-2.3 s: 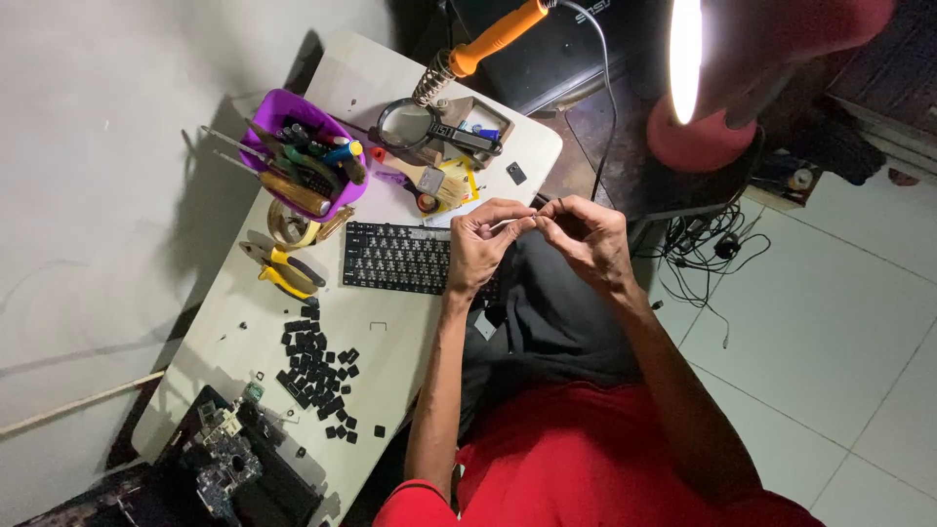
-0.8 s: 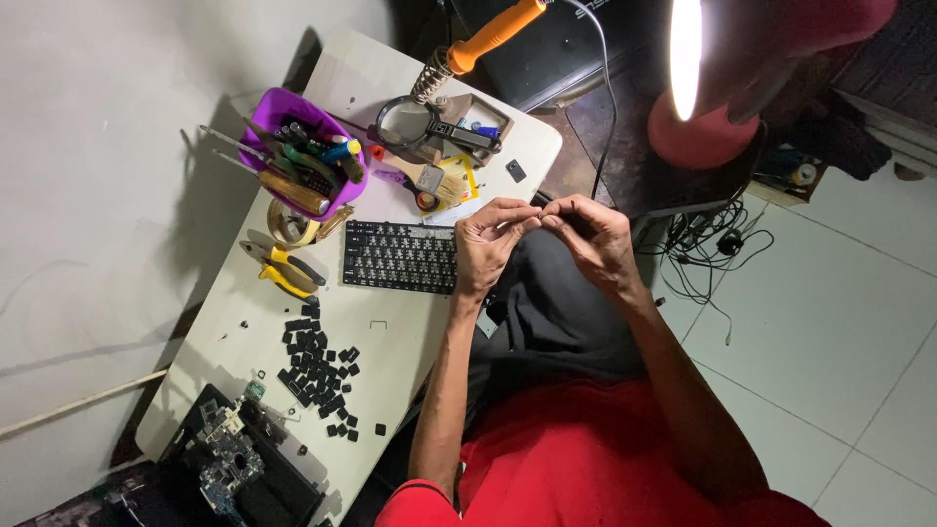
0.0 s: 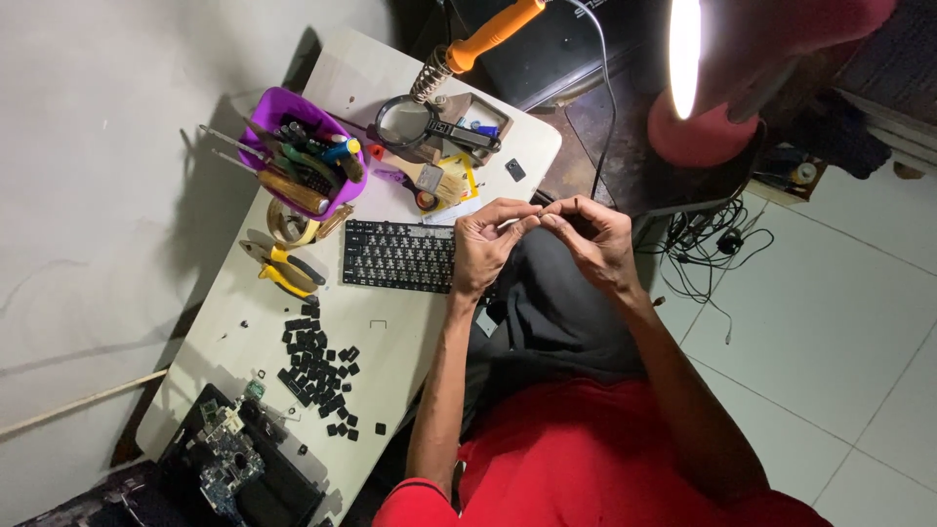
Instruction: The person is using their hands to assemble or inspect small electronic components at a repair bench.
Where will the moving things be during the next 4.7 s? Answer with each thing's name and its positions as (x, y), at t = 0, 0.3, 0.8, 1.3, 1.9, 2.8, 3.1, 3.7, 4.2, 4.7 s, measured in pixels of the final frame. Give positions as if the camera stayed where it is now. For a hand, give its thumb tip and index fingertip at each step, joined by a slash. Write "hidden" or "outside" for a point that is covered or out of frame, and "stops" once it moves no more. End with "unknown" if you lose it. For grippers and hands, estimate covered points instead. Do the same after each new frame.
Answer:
tiny key hinge clip: (540, 214) (539, 211) (534, 212) (539, 212) (533, 212) (527, 183) stops
left hand: (541, 217)/(540, 208) (537, 215)/(540, 206) (535, 213)/(534, 204) (539, 217)/(537, 209) (532, 213)/(534, 204) (524, 189)/(528, 179) (524, 188)/(528, 181) (524, 183)/(526, 183) (521, 185)/(524, 183) (526, 191)/(527, 186)
right hand: (543, 213)/(542, 218) (543, 213)/(543, 216) (543, 216)/(537, 212) (544, 219)/(538, 213) (534, 218)/(535, 213) (524, 189)/(530, 179) stops

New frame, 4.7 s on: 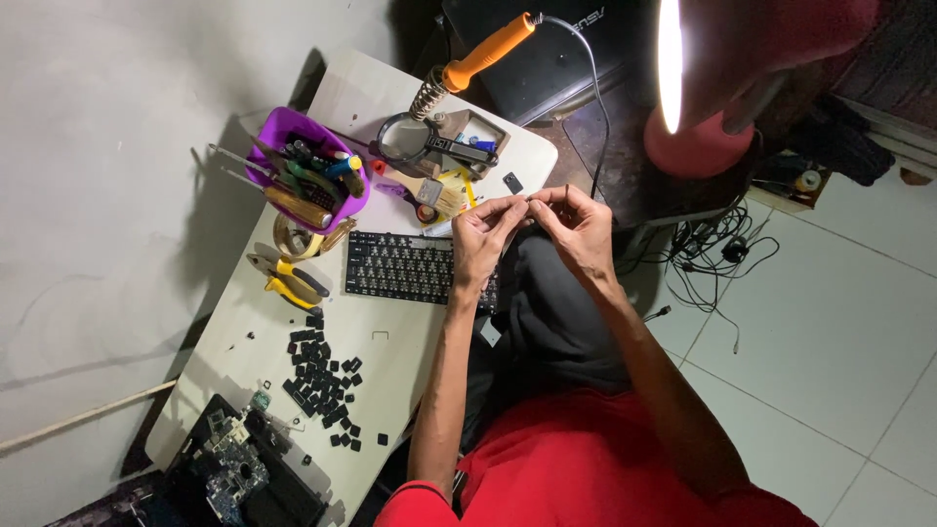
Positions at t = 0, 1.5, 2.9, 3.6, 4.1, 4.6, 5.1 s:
thin metal pick tool: (567, 193) (562, 197) (572, 199) (555, 201) (545, 188) (543, 175) (542, 172)
left hand: (524, 204)/(525, 199) (527, 210)/(528, 200) (533, 221)/(533, 213) (526, 221)/(522, 211) (520, 207)/(518, 203) (514, 197)/(516, 194) (514, 193)/(516, 193)
right hand: (525, 205)/(527, 199) (528, 207)/(527, 201) (539, 220)/(542, 218) (528, 221)/(530, 220) (517, 208)/(521, 210) (514, 196)/(518, 199) (515, 196)/(518, 197)

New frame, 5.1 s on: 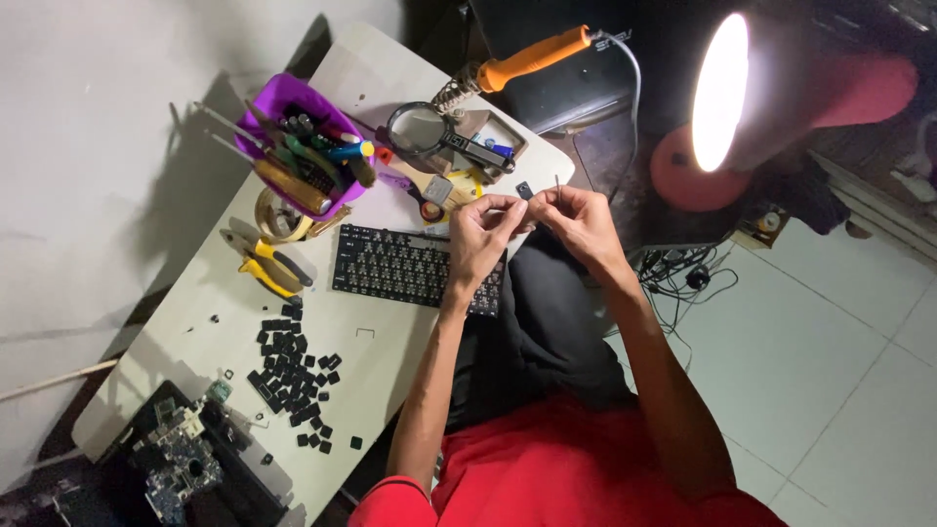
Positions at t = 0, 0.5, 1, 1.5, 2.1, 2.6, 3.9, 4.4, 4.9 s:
black keycap: (524, 190) (524, 190) (524, 190) (522, 191) (382, 315) (364, 323) hidden hidden hidden
red desk lamp: (769, 111) (769, 111) (769, 111) (769, 111) (769, 111) (769, 111) (769, 111) (769, 111) (760, 77)
thin metal pick tool: (558, 187) (573, 200) (588, 210) (597, 226) hidden hidden hidden hidden hidden
tiny key hinge clip: (527, 203) (531, 208) (555, 221) (568, 246) (410, 328) (369, 340) hidden hidden hidden
left hand: (529, 205)/(528, 204) (525, 198)/(528, 203) (514, 204)/(512, 189) (530, 203)/(516, 187) (374, 320)/(369, 309) (347, 338)/(348, 334) outside unknown
right hand: (528, 208)/(530, 209) (533, 206)/(535, 196) (555, 212)/(555, 220) (569, 233)/(569, 236) (411, 325)/(416, 322) (373, 339)/(371, 335) (362, 334)/(361, 337) (476, 348)/(473, 342) (721, 186)/(755, 162)

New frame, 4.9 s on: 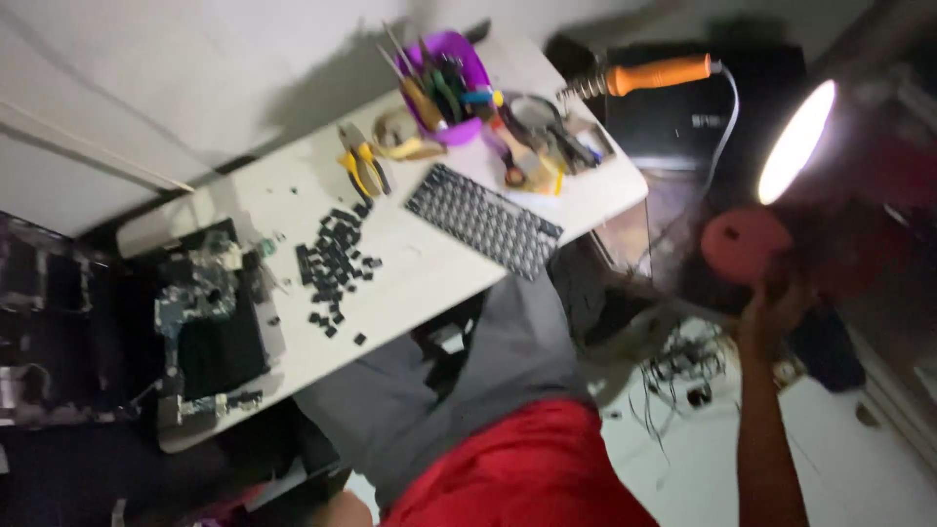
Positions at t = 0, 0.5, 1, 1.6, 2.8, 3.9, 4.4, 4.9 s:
black keycap: hidden (448, 237) (607, 192) (609, 187) (617, 179) (621, 185) stops
red desk lamp: (827, 183) (817, 178) (802, 173) (802, 171) (811, 166) stops
left hand: outside/(491, 504) (450, 248)/(444, 232) (603, 196)/(601, 187) (607, 186)/(601, 185) (613, 186)/(604, 184) (611, 187)/(607, 177) (616, 190)/(615, 187) (615, 189)/(613, 190)
right hand: (761, 277)/(798, 266) (769, 266)/(783, 269) (756, 259)/(758, 255) (762, 262)/(772, 261) (619, 183)/(628, 179) stops

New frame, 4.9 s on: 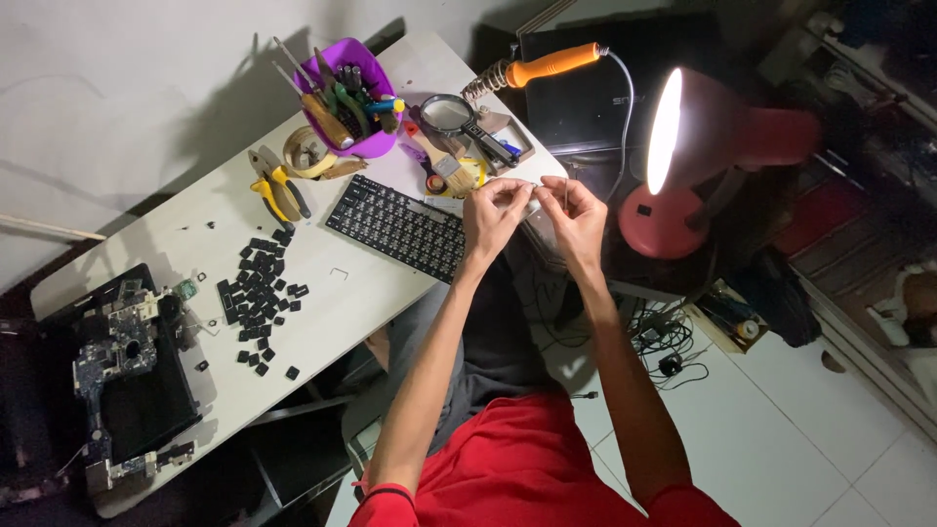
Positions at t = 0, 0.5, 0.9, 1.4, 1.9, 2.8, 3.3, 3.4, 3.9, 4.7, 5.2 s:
right hand: (535, 190)/(542, 178) (536, 194)/(540, 182) (532, 193)/(535, 180) (562, 186)/(559, 171) (558, 190)/(558, 180) (546, 196)/(545, 183) (543, 195)/(541, 184) (542, 197)/(540, 186) (549, 192)/(549, 185) stops

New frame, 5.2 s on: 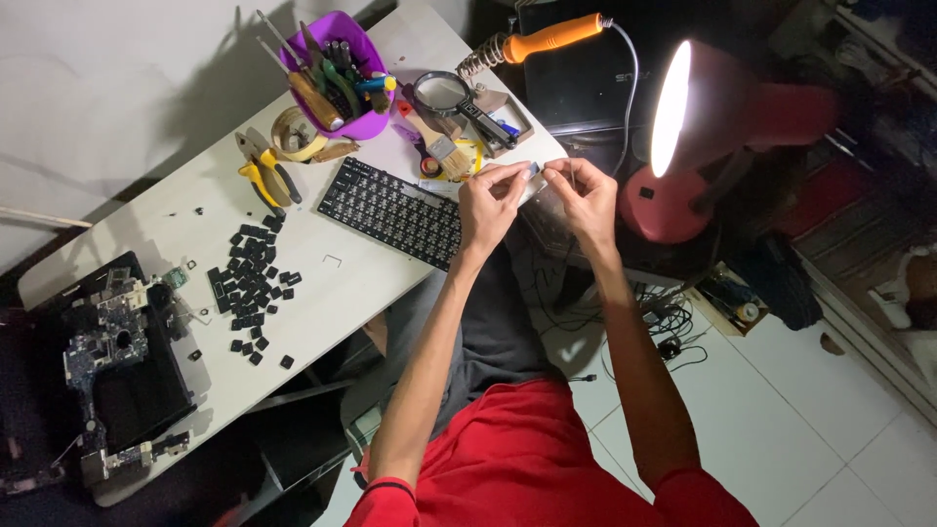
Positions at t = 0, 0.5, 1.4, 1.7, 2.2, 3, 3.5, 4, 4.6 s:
black keycap: (534, 167) (535, 169) (527, 173) (522, 167) (525, 168) (519, 169) (518, 164) (500, 153) (484, 149)
thin metal pick tool: (571, 173) (570, 173) (563, 168) (564, 166) (561, 166) (562, 163) (553, 162) (543, 145) (529, 134)
left hand: (526, 175)/(528, 164) (525, 175)/(529, 163) (521, 168)/(528, 158) (527, 171)/(526, 153) (523, 168)/(527, 150) (513, 168)/(515, 148) (516, 163)/(513, 148) (499, 152)/(494, 136) (485, 151)/(479, 139)
right hand: (544, 169)/(548, 163) (541, 171)/(546, 162) (532, 171)/(537, 165) (536, 166)/(539, 164) (530, 167)/(537, 163) (533, 165)/(534, 158) (525, 168)/(528, 160) (508, 157)/(512, 144) (495, 158)/(507, 148)

